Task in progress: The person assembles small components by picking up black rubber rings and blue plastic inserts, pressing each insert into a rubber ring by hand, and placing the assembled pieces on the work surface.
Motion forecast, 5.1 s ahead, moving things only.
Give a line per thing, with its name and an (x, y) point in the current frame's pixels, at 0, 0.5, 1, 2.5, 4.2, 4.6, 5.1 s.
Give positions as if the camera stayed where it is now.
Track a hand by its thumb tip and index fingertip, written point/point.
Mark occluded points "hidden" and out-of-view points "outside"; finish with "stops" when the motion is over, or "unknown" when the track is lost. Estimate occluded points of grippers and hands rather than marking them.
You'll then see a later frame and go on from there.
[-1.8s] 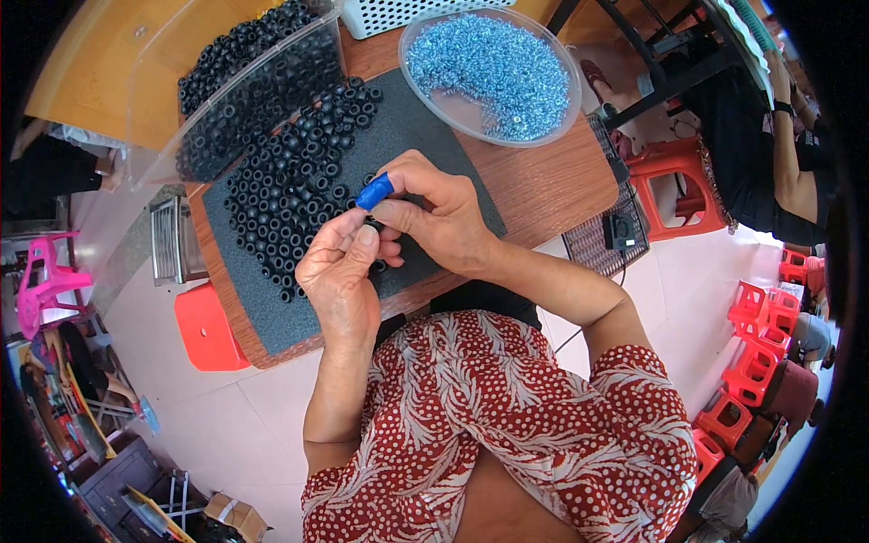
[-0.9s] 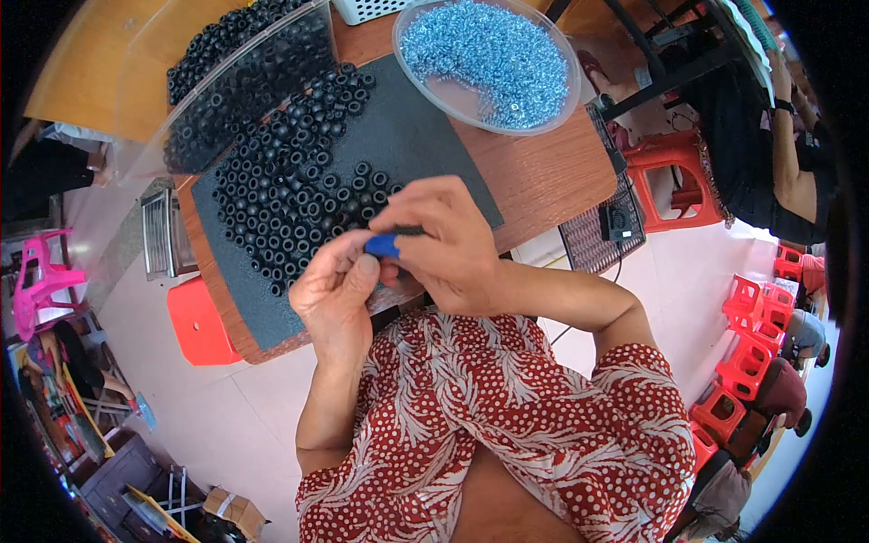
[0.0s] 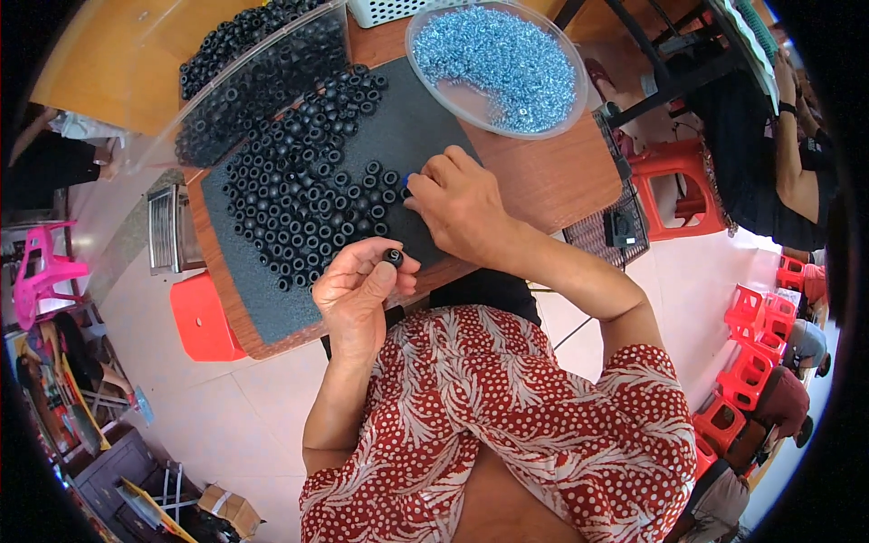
black rubber ring: (394, 257) (408, 244) (416, 246) (384, 218) (396, 224) stops
left hand: (390, 261)/(390, 243) (407, 250)/(407, 232) (418, 253)/(416, 234) (382, 225)/(382, 203) (390, 224)/(393, 205) stops
right hand: (419, 201)/(418, 185) (348, 150)/(334, 146) (326, 159)/(328, 155) (407, 202)/(403, 193) (410, 214)/(410, 197) stops

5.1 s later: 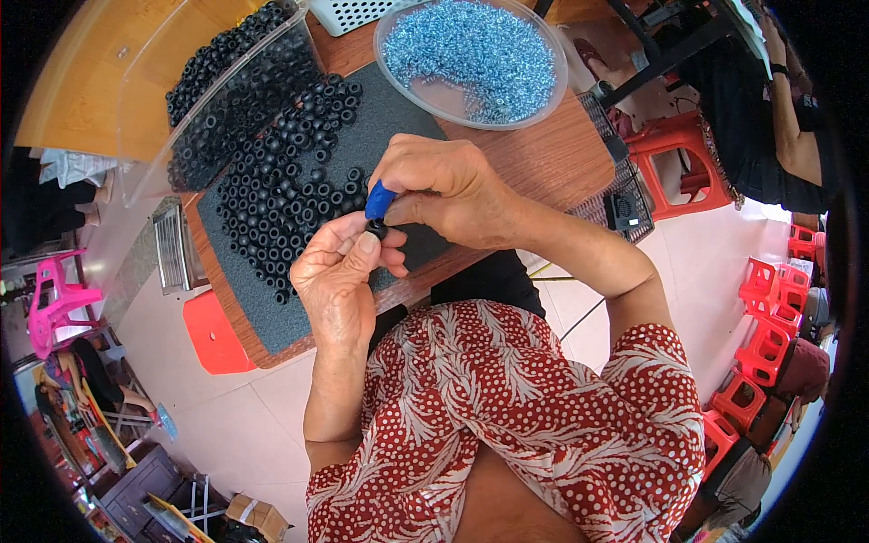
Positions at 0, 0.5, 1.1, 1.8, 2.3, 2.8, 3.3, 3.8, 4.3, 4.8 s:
right hand: (389, 215)/(383, 200) (383, 219)/(384, 206) (395, 214)/(396, 207) (389, 213)/(373, 197) (384, 213)/(376, 198) (382, 211)/(376, 198) (379, 217)/(378, 208) (389, 219)/(384, 211) (395, 238)/(384, 203) (389, 251)/(406, 229)

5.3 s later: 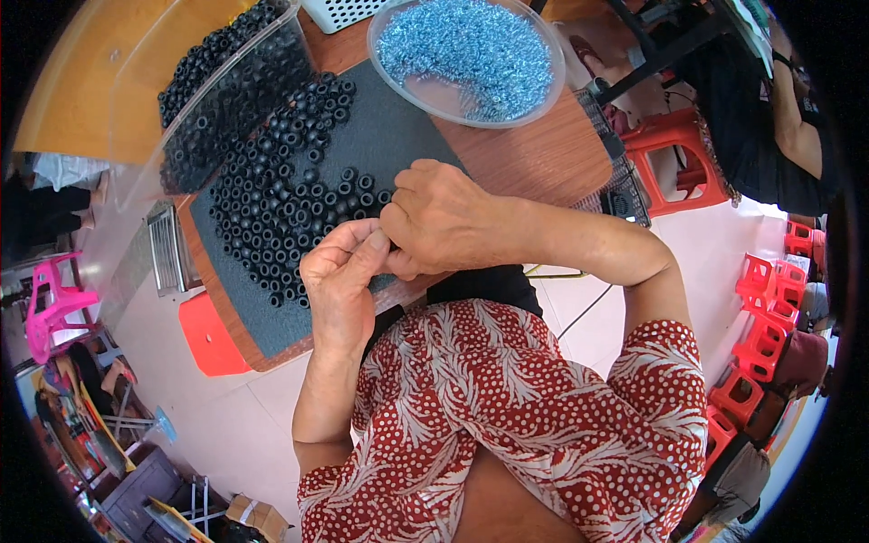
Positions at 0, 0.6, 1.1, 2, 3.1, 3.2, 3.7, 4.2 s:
left hand: (377, 233)/(388, 222) (387, 247)/(399, 238) (396, 243)/(407, 236) (393, 241)/(388, 228) (396, 248)/(405, 239) (402, 250)/(410, 238) (398, 244)/(393, 225) (410, 246)/(405, 237)
right hand: (397, 259)/(418, 231) (400, 265)/(423, 233) (407, 265)/(424, 233) (407, 249)/(428, 229) (409, 263)/(434, 239) (412, 262)/(435, 239) (412, 253)/(428, 231) (433, 259)/(441, 246)

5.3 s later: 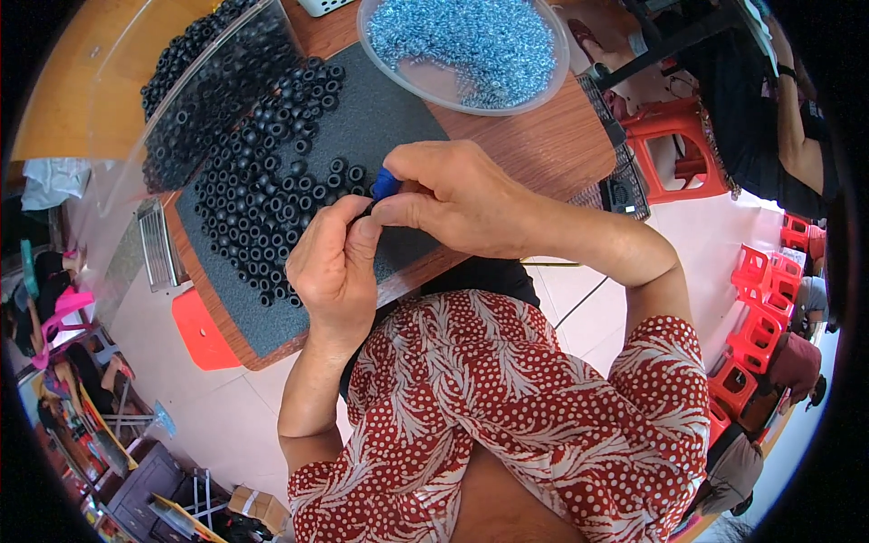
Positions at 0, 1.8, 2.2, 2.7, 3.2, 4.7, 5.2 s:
left hand: (374, 216)/(361, 206) (367, 211)/(365, 190) (363, 210)/(364, 188) (361, 210)/(362, 187) (362, 209)/(362, 191) (349, 195)/(356, 183) (348, 198)/(357, 188)
right hand: (386, 216)/(406, 197) (395, 186)/(395, 187) (384, 189)/(384, 180) (382, 189)/(380, 179) (377, 191)/(375, 180) (373, 192)/(371, 184) (384, 209)/(379, 181)

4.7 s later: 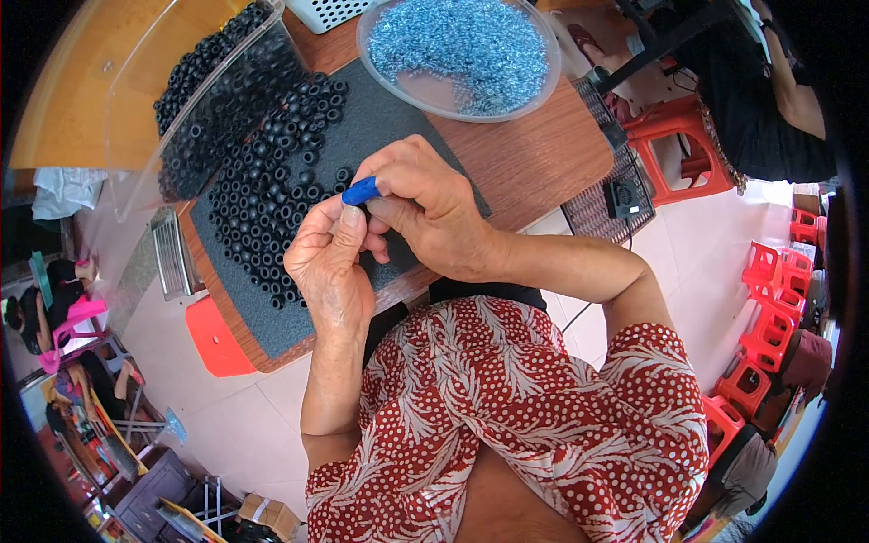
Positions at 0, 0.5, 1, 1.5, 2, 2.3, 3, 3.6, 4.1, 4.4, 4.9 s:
black rubber ring: (364, 210) (369, 213) (374, 222) (378, 230) (388, 238) (383, 235) (369, 228) (371, 228) hidden hidden hidden
left hand: (354, 207)/(360, 194) (352, 209)/(361, 199) (358, 212)/(361, 203) (355, 220)/(374, 209) (368, 233)/(389, 229) (370, 238)/(392, 233) (350, 227)/(365, 218) (350, 227)/(369, 222) (333, 252)/(338, 229) (288, 302)/(288, 282) (339, 320)/(341, 303)
right hand: (376, 203)/(373, 196) (387, 218)/(381, 193) (377, 236)/(390, 211) (386, 240)/(405, 220) (392, 253)/(415, 229) (396, 264)/(416, 240) (380, 246)/(401, 226) (385, 249)/(407, 232) (358, 128)/(385, 111) outside (335, 85)/(329, 63)

